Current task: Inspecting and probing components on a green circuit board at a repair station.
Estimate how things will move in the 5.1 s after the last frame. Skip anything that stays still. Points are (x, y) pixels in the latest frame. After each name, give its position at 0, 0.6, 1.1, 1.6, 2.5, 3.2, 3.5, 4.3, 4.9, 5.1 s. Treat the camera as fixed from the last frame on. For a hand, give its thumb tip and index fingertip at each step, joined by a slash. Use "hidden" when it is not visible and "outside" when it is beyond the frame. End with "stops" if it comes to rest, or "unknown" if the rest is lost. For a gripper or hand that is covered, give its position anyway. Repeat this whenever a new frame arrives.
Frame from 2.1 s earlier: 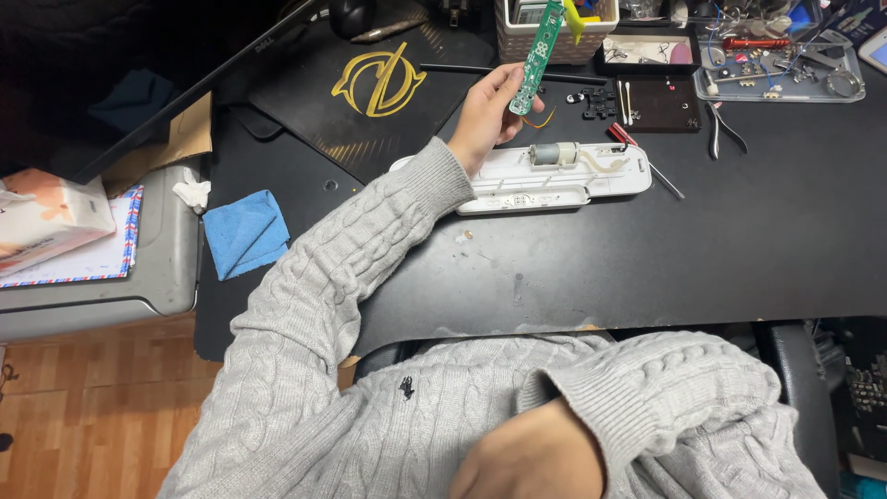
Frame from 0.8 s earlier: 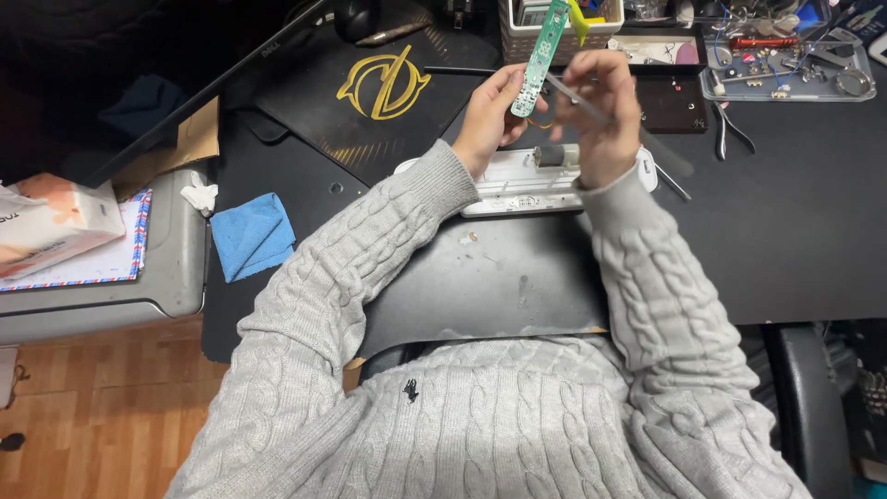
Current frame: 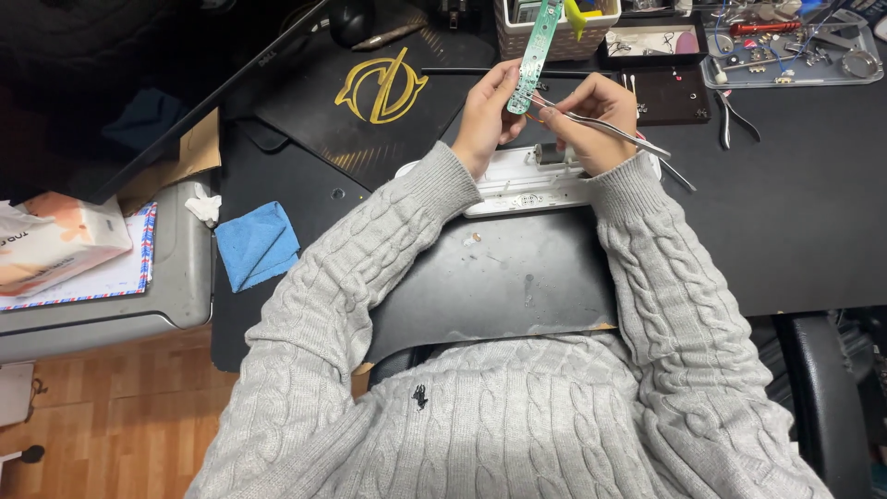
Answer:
long metal tweezers: (600, 126) (597, 135) (587, 145) (577, 156) stops
right hand: (539, 109)/(563, 116) (544, 110)/(561, 113) (537, 121)/(546, 120) (534, 131)/(539, 131) (535, 130)/(541, 133) (536, 128)/(541, 133) (534, 131)/(539, 136) stops

